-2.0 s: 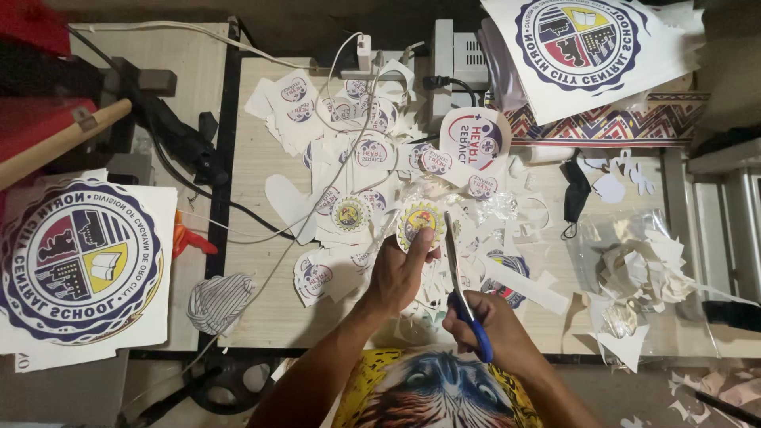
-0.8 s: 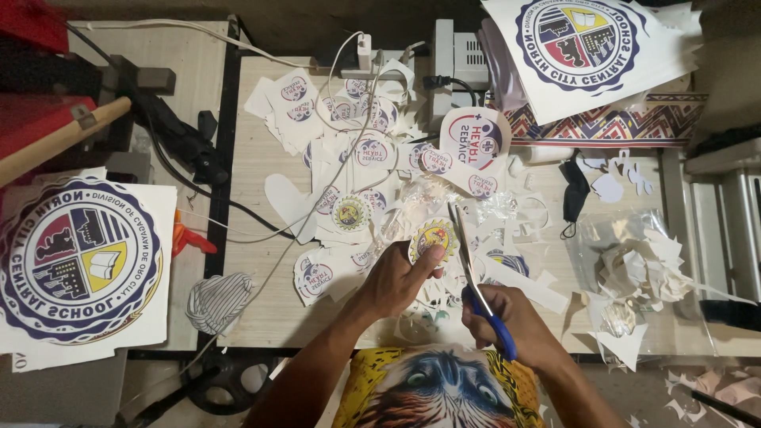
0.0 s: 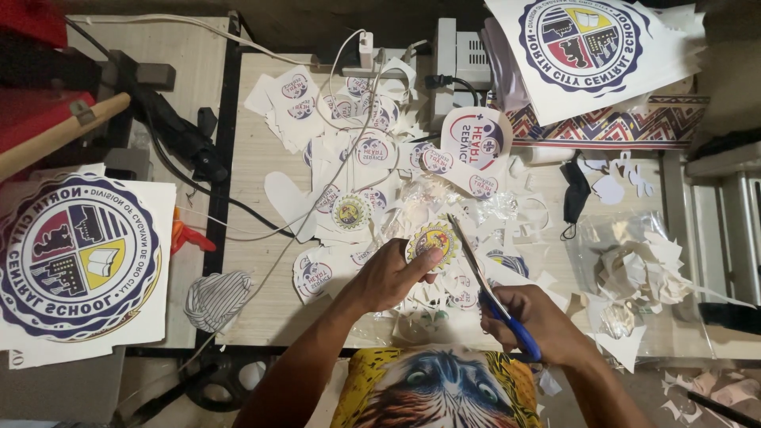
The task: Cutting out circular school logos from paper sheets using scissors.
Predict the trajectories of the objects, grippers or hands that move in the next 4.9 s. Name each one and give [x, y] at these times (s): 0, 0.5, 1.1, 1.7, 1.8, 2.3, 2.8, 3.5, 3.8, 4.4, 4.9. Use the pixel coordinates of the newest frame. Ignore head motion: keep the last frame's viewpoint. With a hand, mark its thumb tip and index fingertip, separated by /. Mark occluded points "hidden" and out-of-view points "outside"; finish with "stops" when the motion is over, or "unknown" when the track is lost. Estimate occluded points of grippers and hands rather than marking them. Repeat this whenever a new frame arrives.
blue-handled scissors: [489, 295] [491, 291] [490, 292] [503, 261] [497, 259] stops
round yellow paper logo: [432, 245] [438, 256] [441, 262] [451, 282] [452, 286] [357, 217] [361, 211] hidden hidden hidden hidden
stack of round yellow logo cutouts: [350, 212] [350, 212] [350, 212] [350, 212] [350, 212] [350, 212] [363, 208] [346, 206] [344, 204] [371, 233] [383, 231]
left hand: [437, 253]/[432, 272] [445, 265]/[445, 273] [445, 270]/[439, 273] [454, 292]/[447, 301] [456, 303]/[445, 316] [358, 224]/[350, 211] [372, 230]/[356, 197] [352, 212]/[352, 200] [338, 200]/[334, 187] [351, 204]/[373, 201] [355, 209]/[377, 205]
right hand: [487, 329]/[494, 327] [481, 328]/[486, 320] [483, 329]/[490, 323] [473, 294]/[476, 279] [469, 286]/[474, 278] [486, 286]/[493, 285] [492, 285]/[501, 280] [496, 285]/[502, 284] stops

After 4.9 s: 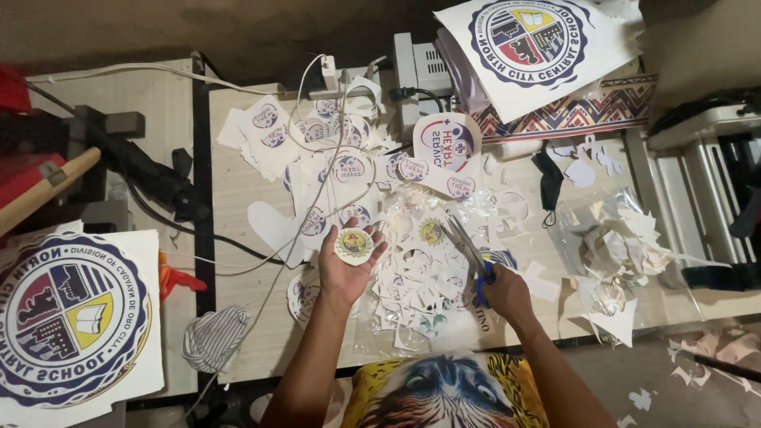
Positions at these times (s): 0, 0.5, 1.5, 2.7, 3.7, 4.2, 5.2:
blue-handled scissors: [477, 262] [476, 263] [476, 266] [472, 264] [482, 251] [476, 258] [499, 272]
stack of round yellow logo cutouts: [353, 245] [353, 249] [342, 262] [381, 313] [350, 291] [341, 256] [364, 219]
left hand: [332, 227]/[354, 221] [330, 230]/[354, 226] [330, 244]/[340, 240] [371, 306]/[375, 286] [344, 290]/[343, 273] [327, 259]/[331, 243] [365, 216]/[355, 202]
right hand: [484, 283]/[488, 276] [482, 282]/[491, 282] [483, 285]/[490, 282] [479, 285]/[486, 282] [490, 272]/[499, 267] [485, 277]/[492, 273] [499, 291]/[509, 290]

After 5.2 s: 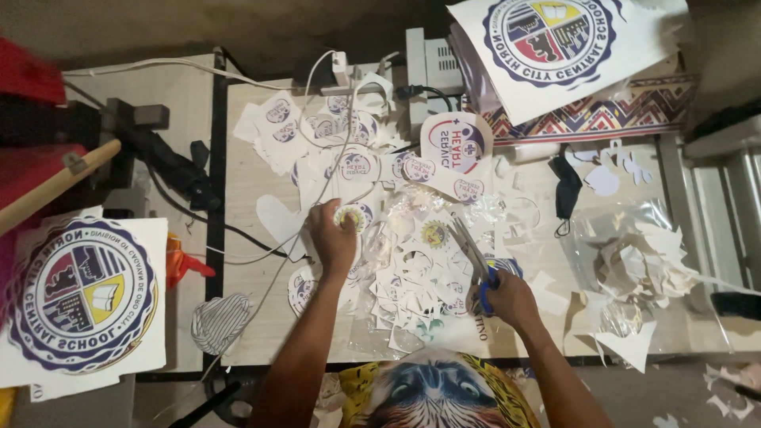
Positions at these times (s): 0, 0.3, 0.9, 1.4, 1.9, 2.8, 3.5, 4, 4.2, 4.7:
blue-handled scissors: [480, 269] [476, 266] [474, 261] [480, 259] [446, 282] [440, 285] [437, 284] [441, 285] [445, 284] [451, 285]
yellow logo on white paper: [435, 233] [435, 233] [429, 232] [415, 223] [422, 233] [410, 249] [406, 250] [402, 249] stops
left hand: [349, 215]/[338, 201] [430, 245]/[419, 223] [425, 232]/[418, 229] [406, 230]/[399, 226] [413, 248]/[412, 237] [420, 253]/[416, 250] [417, 254]/[408, 245] [414, 253]/[409, 246] stops
right hand: [480, 287]/[490, 285] [479, 286]/[488, 287] [479, 281]/[487, 278] [467, 281]/[488, 284] [431, 306]/[434, 302] [425, 318]/[429, 310] [423, 315]/[426, 313] [430, 315]/[436, 316] [434, 314]/[440, 315] [447, 315]/[452, 316]

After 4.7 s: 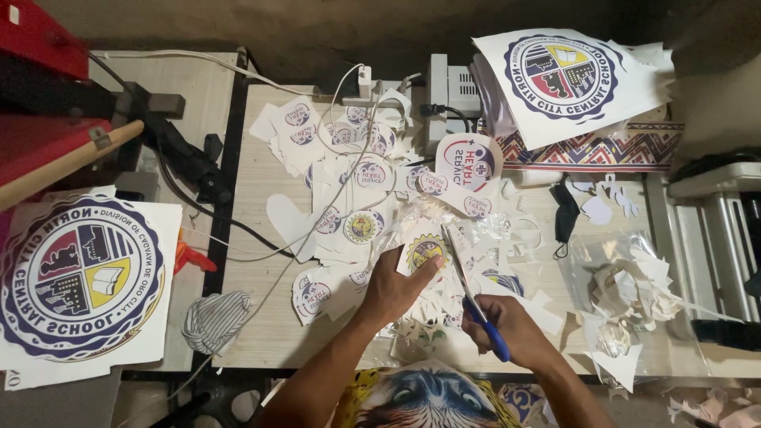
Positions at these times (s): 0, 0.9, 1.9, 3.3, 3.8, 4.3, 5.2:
blue-handled scissors: [468, 296] [488, 300] [450, 302] [469, 295] [479, 297] [485, 298] [455, 293]
yellow logo on white paper: [426, 254] [427, 257] [422, 236] [427, 249] stops
left hand: [440, 262]/[434, 252] [437, 268]/[432, 260] [425, 240]/[430, 241] [429, 254]/[438, 254] [416, 277]/[433, 258] [423, 253]/[429, 253] [432, 251]/[434, 272]
right hand: [461, 325]/[466, 327] [488, 327]/[504, 333] [435, 326]/[438, 329] [460, 325]/[467, 329] [480, 331]/[487, 333] [484, 332]/[493, 333] [438, 323]/[444, 323]

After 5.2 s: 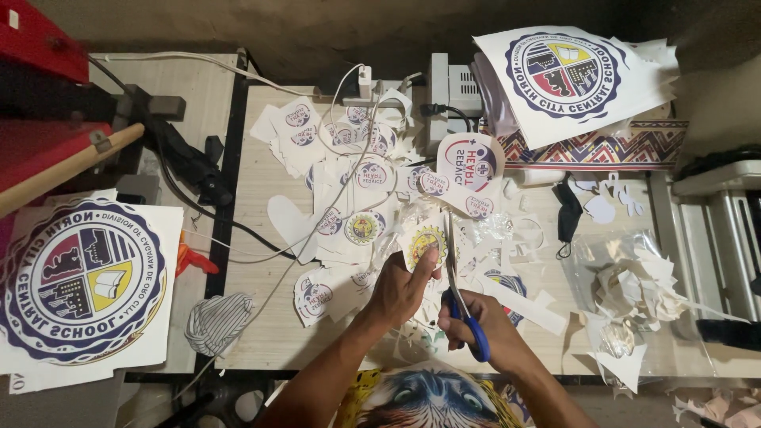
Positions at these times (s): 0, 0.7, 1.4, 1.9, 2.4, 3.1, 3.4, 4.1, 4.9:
blue-handled scissors: [455, 292] [465, 293] [480, 295] [494, 299] [469, 294] [457, 292] [462, 292] [477, 294] [495, 298]
yellow logo on white paper: [427, 247] [425, 247] [425, 254] [425, 259] [423, 230] [430, 247] [428, 247] [426, 251] [426, 258]
left hand: [431, 251]/[434, 271] [432, 252]/[431, 274] [432, 257]/[435, 273] [431, 263]/[431, 279] [435, 258]/[422, 275] [432, 257]/[432, 282] [431, 257]/[429, 285] [428, 260]/[425, 287] [427, 268]/[424, 287]
right hand: [439, 322]/[445, 322] [455, 321]/[462, 324] [478, 328]/[487, 330] [495, 331]/[503, 332] [463, 324]/[466, 325] [440, 321]/[445, 319] [448, 320]/[454, 322] [470, 325]/[476, 327] [501, 332]/[511, 331]

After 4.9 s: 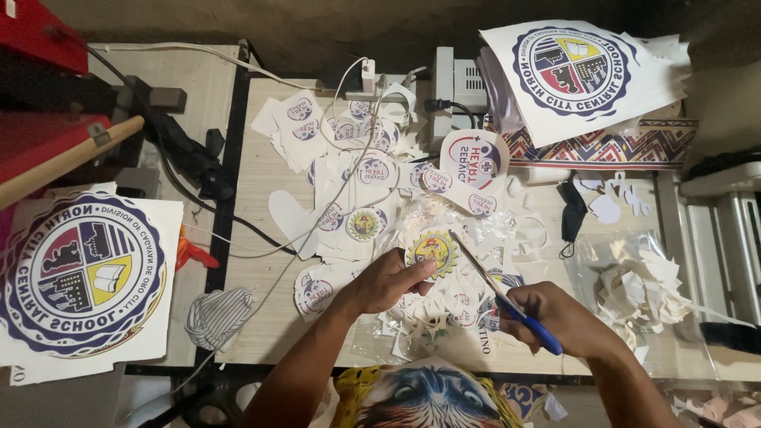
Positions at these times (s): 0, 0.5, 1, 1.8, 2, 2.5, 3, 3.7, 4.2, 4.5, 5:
blue-handled scissors: [499, 296] [463, 293] [463, 291] [473, 292] [479, 294] [491, 296] [497, 299] [500, 293] [474, 276] [479, 285] [494, 287]
yellow logo on white paper: [430, 254] [423, 229] [436, 246] [432, 248] [431, 248] [428, 253] [428, 257] [429, 263] [423, 272] [363, 232] [358, 232]
left hand: [431, 265]/[428, 284] [431, 242]/[440, 258] [439, 252]/[439, 268] [436, 254]/[433, 276] [435, 256]/[437, 273] [432, 262]/[430, 279] [433, 263]/[431, 276] [433, 275]/[433, 279] [412, 275]/[412, 273] [359, 236]/[351, 232] [413, 246]/[410, 240]
right hand: [505, 330]/[515, 329] [453, 325]/[457, 326] [446, 323]/[452, 322] [464, 323]/[471, 327] [472, 326]/[477, 328] [489, 327]/[502, 332] [500, 333]/[504, 330] [499, 338]/[499, 325] [451, 298]/[456, 294] [461, 306]/[474, 305] [479, 303]/[483, 304]

